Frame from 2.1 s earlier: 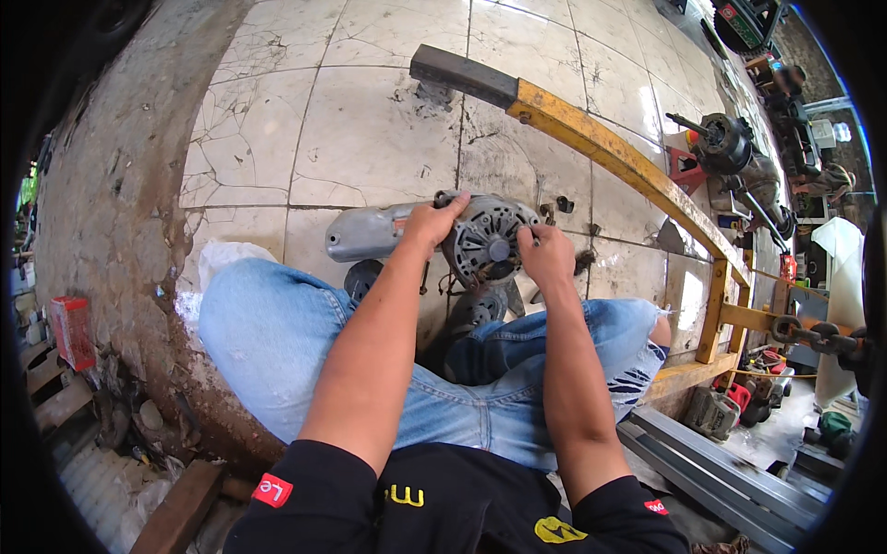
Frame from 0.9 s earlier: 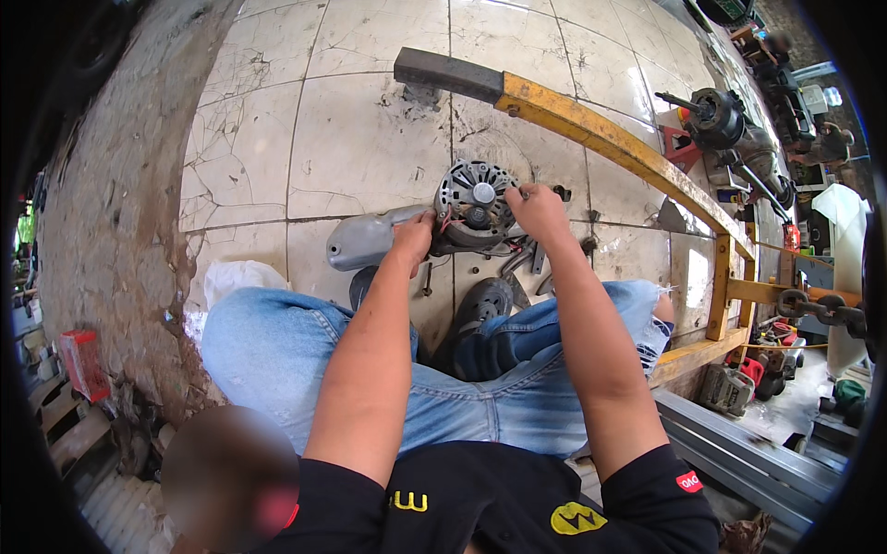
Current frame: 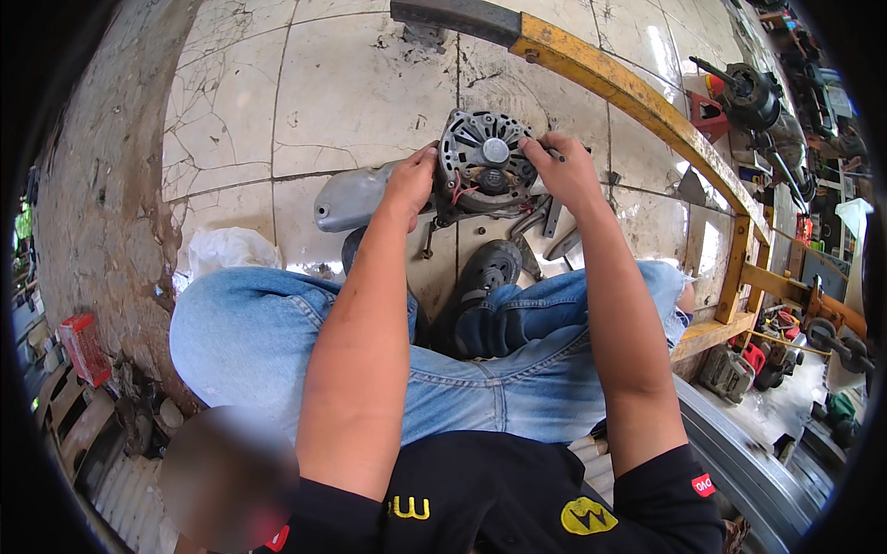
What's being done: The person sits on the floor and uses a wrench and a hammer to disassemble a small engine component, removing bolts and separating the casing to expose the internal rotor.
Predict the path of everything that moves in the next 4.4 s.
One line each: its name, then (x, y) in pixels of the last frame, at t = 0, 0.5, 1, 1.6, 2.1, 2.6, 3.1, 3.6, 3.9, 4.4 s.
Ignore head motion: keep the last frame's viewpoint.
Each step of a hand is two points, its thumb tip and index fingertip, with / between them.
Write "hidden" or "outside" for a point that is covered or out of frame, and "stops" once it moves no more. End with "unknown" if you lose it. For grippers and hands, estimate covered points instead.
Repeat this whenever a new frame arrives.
gray metal alternator: (486, 165) (490, 161) (502, 158) (506, 154) (501, 160) (471, 167) (465, 160) (480, 168) stops
slim steel socket wrench: (554, 154) (551, 140) (569, 129) (571, 137) (562, 148) (503, 153) (488, 155) (564, 151) (581, 123) (549, 148)
left hand: (431, 150)/(438, 149) (440, 152)/(440, 150) (469, 148)/(443, 150) (479, 147)/(467, 187) (467, 171)/(455, 196) (431, 181)/(451, 205) (377, 129)/(383, 139) (454, 127)/(448, 126) (445, 124)/(446, 121) (443, 130)/(448, 127)
right hand: (523, 141)/(536, 149) (526, 132)/(535, 137) (550, 125)/(554, 126) (554, 129)/(556, 130) (549, 142)/(551, 139) (508, 144)/(512, 139) (502, 146)/(504, 140) (540, 131)/(536, 116) (551, 113)/(537, 112) (521, 141)/(517, 136)

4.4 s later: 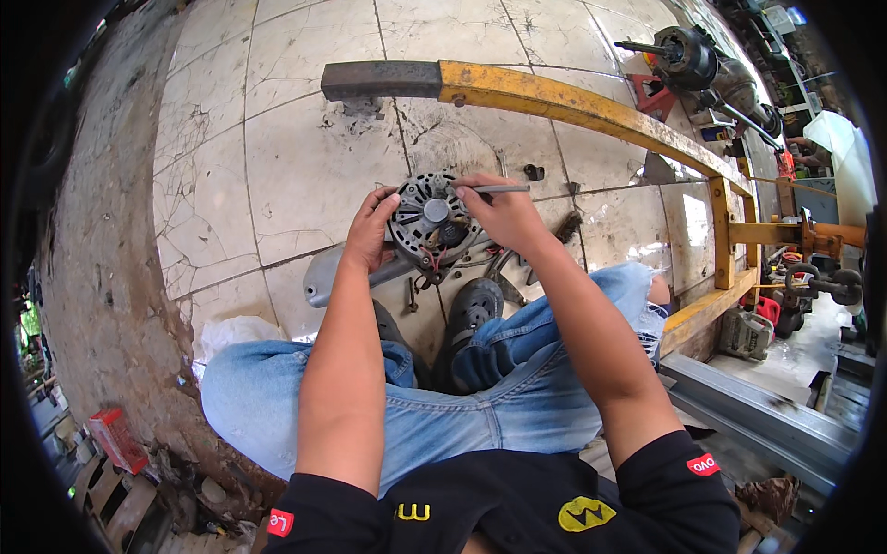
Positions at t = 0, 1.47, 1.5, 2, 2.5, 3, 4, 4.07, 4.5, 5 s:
slim steel socket wrench: (488, 188) (539, 200) (538, 196) (533, 188) (535, 195) (533, 199) (511, 203) (532, 196) (548, 178) (545, 167)
right hand: (460, 191)/(457, 185) (519, 200)/(515, 198) (521, 196)/(516, 194) (519, 183)/(513, 188) (523, 191)/(523, 196) (517, 197)/(515, 204) (498, 201)/(495, 207) (516, 193)/(514, 199) (534, 169)/(529, 174) (537, 153)/(517, 154)

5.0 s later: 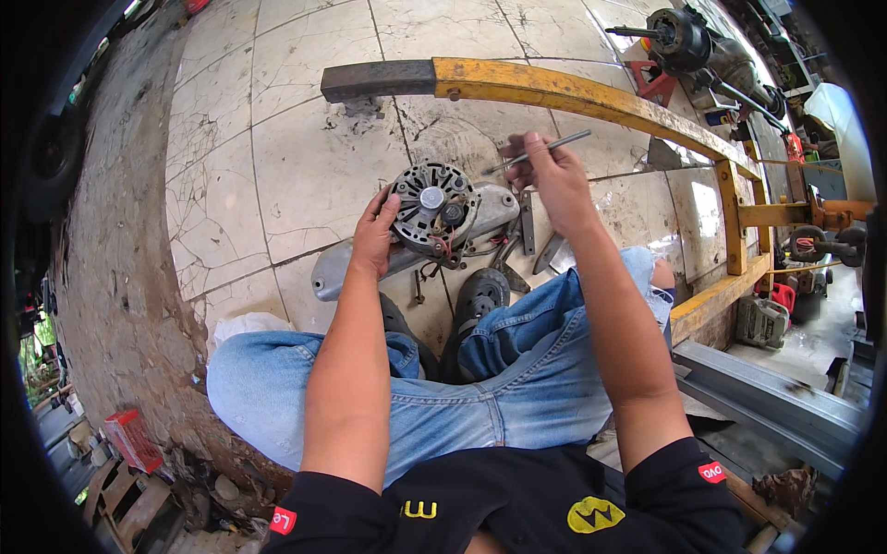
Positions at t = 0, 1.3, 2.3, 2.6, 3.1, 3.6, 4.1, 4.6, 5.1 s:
slim steel socket wrench: (536, 151) (517, 176) (484, 144) (469, 138) (480, 120) (485, 143) (476, 164) (488, 165) (508, 192)
left hand: (395, 196)/(393, 188) (390, 199)/(389, 189) (390, 198)/(391, 185) (390, 197)/(393, 187) (401, 197)/(406, 190) (400, 188)/(409, 185) (408, 198)/(392, 219) (402, 211)/(411, 235) (413, 203)/(403, 220)
right hand: (526, 137)/(508, 141) (507, 172)/(498, 179) (472, 139)/(465, 143) (458, 135)/(451, 141) (461, 125)/(460, 131) (475, 157)/(476, 149) (470, 175)/(473, 154) (475, 171)/(486, 167) (498, 197)/(493, 202)

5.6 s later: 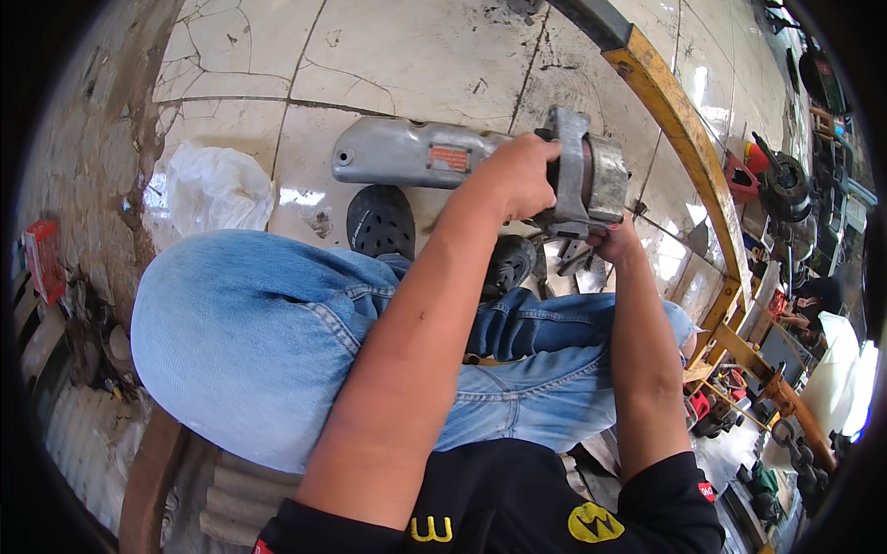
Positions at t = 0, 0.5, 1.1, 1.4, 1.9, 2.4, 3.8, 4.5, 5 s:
gray metal alternator: (582, 176) (586, 178) (556, 157) (545, 155) (540, 153) (534, 158) (518, 195) (500, 197) (500, 196)
slim steel socket wrench: hidden hidden (606, 187) (598, 182) (595, 180) (583, 161) (553, 224) (618, 164) (607, 149)
left hand: (550, 200)/(554, 148) (545, 210)/(577, 152) (559, 155)/(516, 122) (545, 141)/(496, 123) (507, 150)/(494, 124) (484, 187)/(497, 166) (493, 141)/(488, 122) (472, 147)/(476, 129) (476, 147)/(478, 129)
right hand: (597, 199)/(594, 203) (596, 190)/(570, 190) (589, 188)/(581, 186) (584, 184)/(570, 193) (583, 183)/(570, 193) (585, 173)/(593, 155) (548, 237)/(577, 200) (629, 147)/(604, 163) (608, 133)/(585, 140)

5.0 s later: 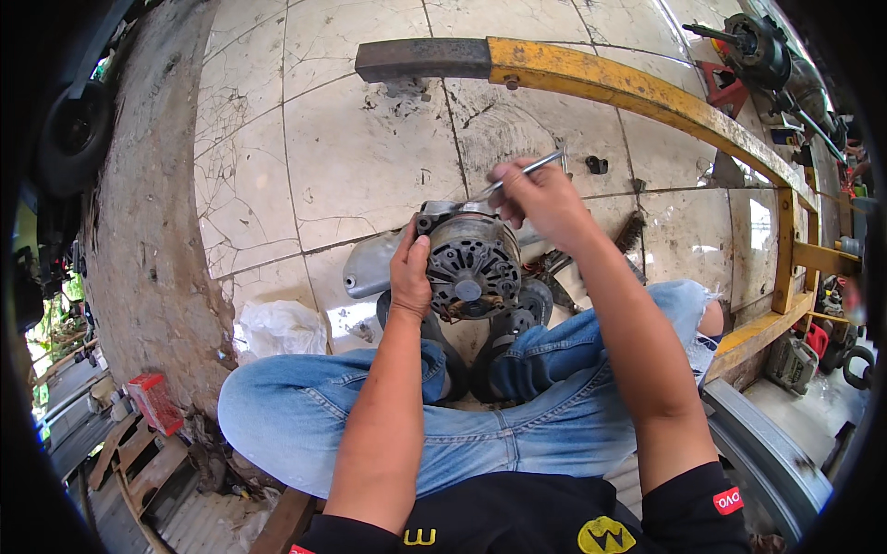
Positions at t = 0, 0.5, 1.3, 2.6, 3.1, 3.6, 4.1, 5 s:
gray metal alternator: (470, 262) (473, 262) (485, 255) (501, 254) (483, 247) (478, 228) (482, 222) (489, 226)
slim steel socket wrench: (513, 177) (532, 178) (537, 246) (565, 244) (531, 228) (518, 197) (516, 183) (560, 238)
left hand: (423, 237)/(429, 217) (429, 243)/(423, 220) (424, 217)/(450, 202) (457, 220)/(450, 205) (433, 207)/(441, 199) (432, 194)/(429, 185) (432, 190)/(430, 191) (438, 193)/(429, 192)
right hand: (499, 166)/(492, 183) (515, 175)/(517, 188) (509, 244)/(517, 215) (537, 242)/(539, 217) (503, 226)/(511, 201) (491, 187)/(501, 172) (502, 171)/(503, 160) (534, 236)/(532, 227)

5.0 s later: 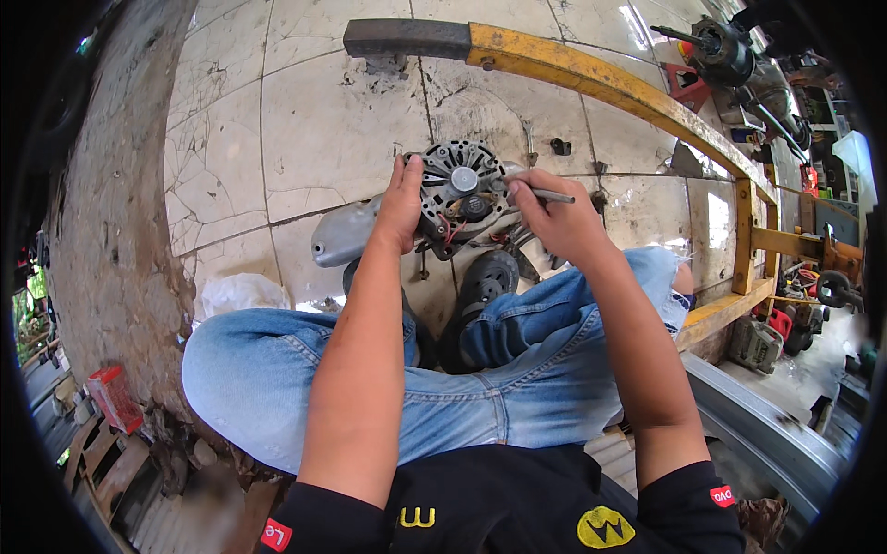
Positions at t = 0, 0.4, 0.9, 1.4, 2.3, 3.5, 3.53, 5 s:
slim steel socket wrench: (535, 193) (557, 193) (562, 212) hidden hidden hidden hidden hidden
long black-handled driver tool: hidden hidden hidden (648, 57) (619, 66) (599, 150) (598, 150) (577, 150)
left hand: (415, 156)/(402, 162) (416, 156)/(403, 157) (424, 156)/(438, 164) (406, 149)/(412, 163) (414, 159)/(422, 174) (422, 146)/(433, 161) stops
right hand: (511, 189)/(508, 183) (531, 187)/(523, 178) (557, 209)/(566, 225) (582, 214)/(576, 217) (618, 95)/(606, 95) (523, 161)/(536, 171) (523, 161)/(536, 170) (546, 178)/(536, 138)

